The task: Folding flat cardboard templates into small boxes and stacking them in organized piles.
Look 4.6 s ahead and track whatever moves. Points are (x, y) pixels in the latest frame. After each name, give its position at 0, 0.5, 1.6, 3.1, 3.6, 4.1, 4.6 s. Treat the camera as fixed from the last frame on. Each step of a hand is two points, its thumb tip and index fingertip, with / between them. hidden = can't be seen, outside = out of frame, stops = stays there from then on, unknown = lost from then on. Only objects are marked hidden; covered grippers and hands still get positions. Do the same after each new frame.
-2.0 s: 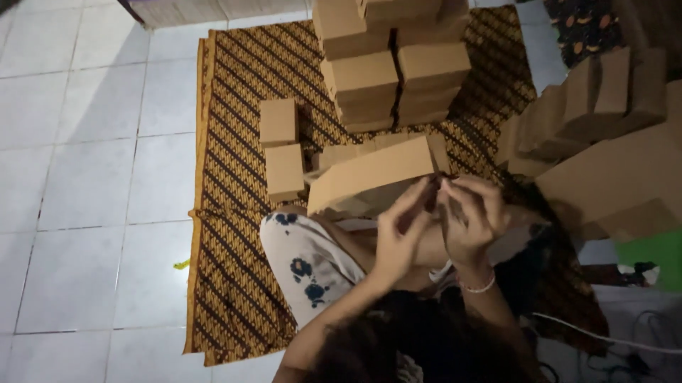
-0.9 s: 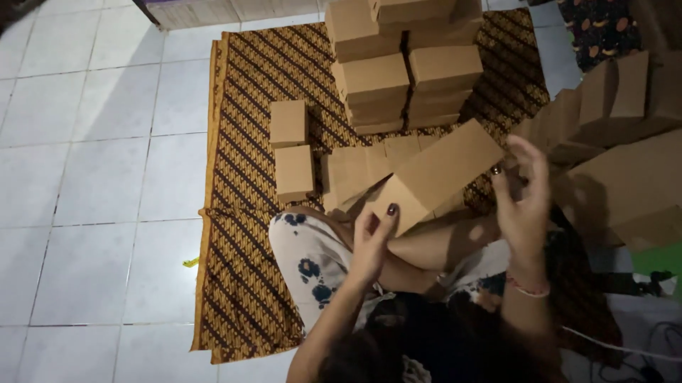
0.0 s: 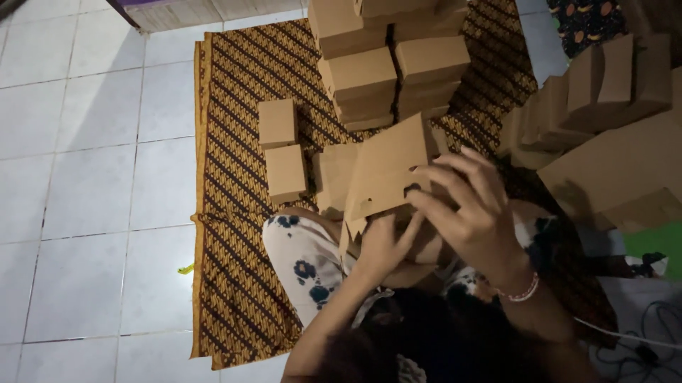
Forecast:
brown cardboard box template: (392, 183) (386, 187) (380, 184) (381, 177) (380, 182) (373, 182) (381, 188)
left hand: (418, 220)/(409, 215) (424, 201)/(428, 197) (415, 193)/(418, 189) (424, 195)/(426, 185) (416, 202)/(425, 207) (417, 195)/(424, 197) (431, 200)/(435, 208)
right hand: (417, 194)/(414, 191) (439, 175)/(437, 176) (436, 181)/(435, 183) (446, 182)/(448, 183) (449, 189)/(449, 191) (447, 199)/(445, 196) (419, 196)/(407, 179)

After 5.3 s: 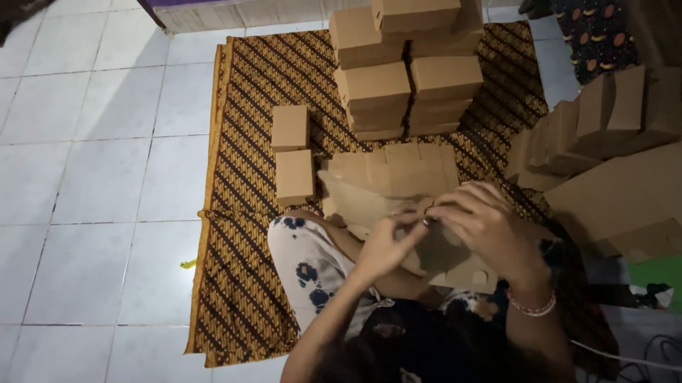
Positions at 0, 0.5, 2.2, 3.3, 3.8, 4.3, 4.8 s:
brown cardboard box template: (410, 223) (416, 229) (403, 209) (398, 205) (392, 197) (384, 200) (387, 202)
left hand: (429, 221)/(425, 219) (384, 200)/(391, 209) (409, 232)/(416, 220) (408, 211)/(420, 206) (396, 205)/(409, 191) (404, 216)/(404, 226) (415, 224)/(413, 231)
right hand: (440, 217)/(437, 212) (442, 223)/(432, 219) (443, 187)/(444, 189) (437, 189)/(436, 190) (425, 194)/(425, 193) (405, 218)/(396, 207) (396, 218)/(393, 217)

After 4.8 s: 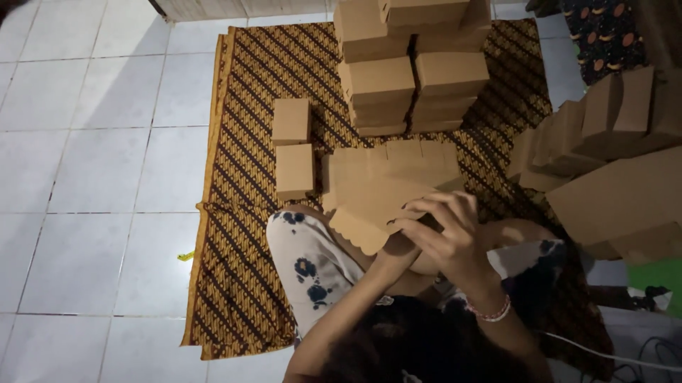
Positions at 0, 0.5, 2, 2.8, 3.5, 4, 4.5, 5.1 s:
brown cardboard box template: (390, 204) (400, 216) (409, 225) (409, 211) (408, 206) (403, 203) (401, 201) (399, 194)
left hand: (417, 227)/(414, 234) (417, 230)/(416, 216) (392, 216)/(390, 223) (411, 220)/(413, 200) (423, 221)/(424, 204) (413, 214)/(410, 194) (421, 216)/(419, 191) (422, 214)/(415, 186)
right hand: (399, 221)/(396, 220) (429, 203)/(423, 203) (435, 205)/(432, 206) (441, 203)/(444, 207) (438, 205)/(441, 207) (435, 206)/(433, 204) (435, 200)/(437, 198) (429, 199)/(427, 198)

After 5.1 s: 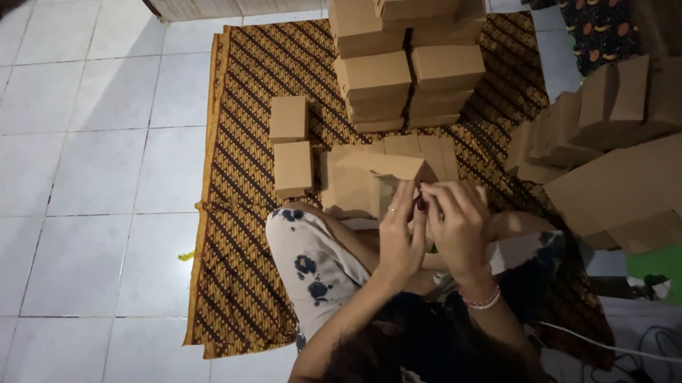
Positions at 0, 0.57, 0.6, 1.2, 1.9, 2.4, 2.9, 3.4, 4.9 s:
brown cardboard box template: (396, 185) (375, 183) (374, 182) (384, 183) (396, 183) (396, 190) (397, 204) (404, 201) (382, 185)
left hand: (419, 204)/(412, 176) (384, 189)/(375, 179) (385, 188)/(375, 178) (391, 189)/(380, 183) (381, 192)/(391, 173) (400, 204)/(412, 180) (339, 189)/(363, 183) (344, 181)/(348, 184) (416, 219)/(405, 210)
right hand: (426, 189)/(424, 188) (419, 213)/(411, 200) (420, 214)/(412, 200) (454, 217)/(446, 201) (427, 199)/(425, 183) (419, 187)/(427, 184) (447, 188)/(448, 187) (461, 188)/(461, 188) (404, 200)/(408, 194)

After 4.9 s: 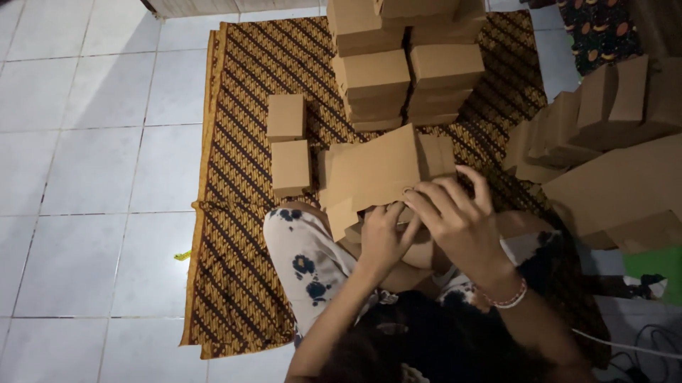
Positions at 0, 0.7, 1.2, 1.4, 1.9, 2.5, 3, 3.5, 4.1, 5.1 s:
brown cardboard box template: (386, 183) (389, 190) (398, 195) (391, 198) (391, 199) (388, 199) (387, 199) (386, 197) (386, 203) (389, 196)
left hand: (420, 217)/(408, 209) (423, 210)/(415, 205) (426, 203)/(428, 203) (418, 200)/(423, 207) (418, 196)/(424, 189) (416, 199)/(419, 196) (418, 199)/(418, 194) (410, 194)/(413, 199) (408, 189)/(409, 210) (377, 198)/(369, 190)
right hand: (409, 198)/(412, 192) (422, 192)/(421, 187) (431, 187)/(434, 183) (435, 185)/(439, 183) (438, 174)/(443, 177) (433, 187)/(437, 183) (428, 187)/(434, 184) (428, 200)/(433, 197) (423, 194)/(422, 189) (447, 200)/(444, 184)

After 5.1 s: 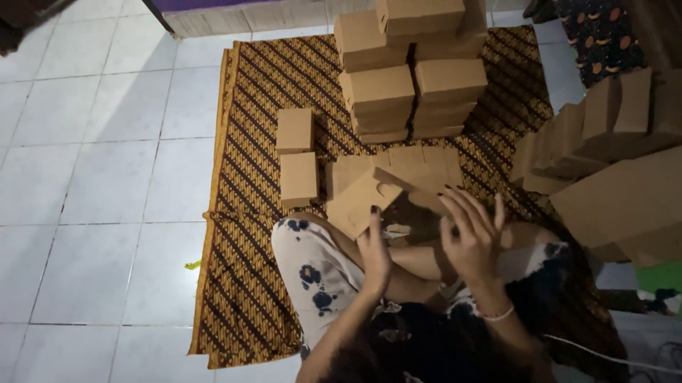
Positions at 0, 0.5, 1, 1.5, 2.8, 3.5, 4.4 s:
brown cardboard box template: (388, 209) (388, 212) (388, 213) (392, 212) (402, 213) stops
left hand: (377, 211)/(370, 203) (390, 226)/(377, 204) (369, 204)/(377, 209) (390, 215)/(376, 200) (400, 230)/(391, 206) (402, 218)/(401, 207) (403, 202)/(402, 229)
right hand: (444, 212)/(441, 197) (433, 203)/(419, 187) (434, 202)/(417, 203) (410, 214)/(418, 205) (426, 204)/(420, 203) (423, 200)/(419, 201) (423, 200)/(421, 202)

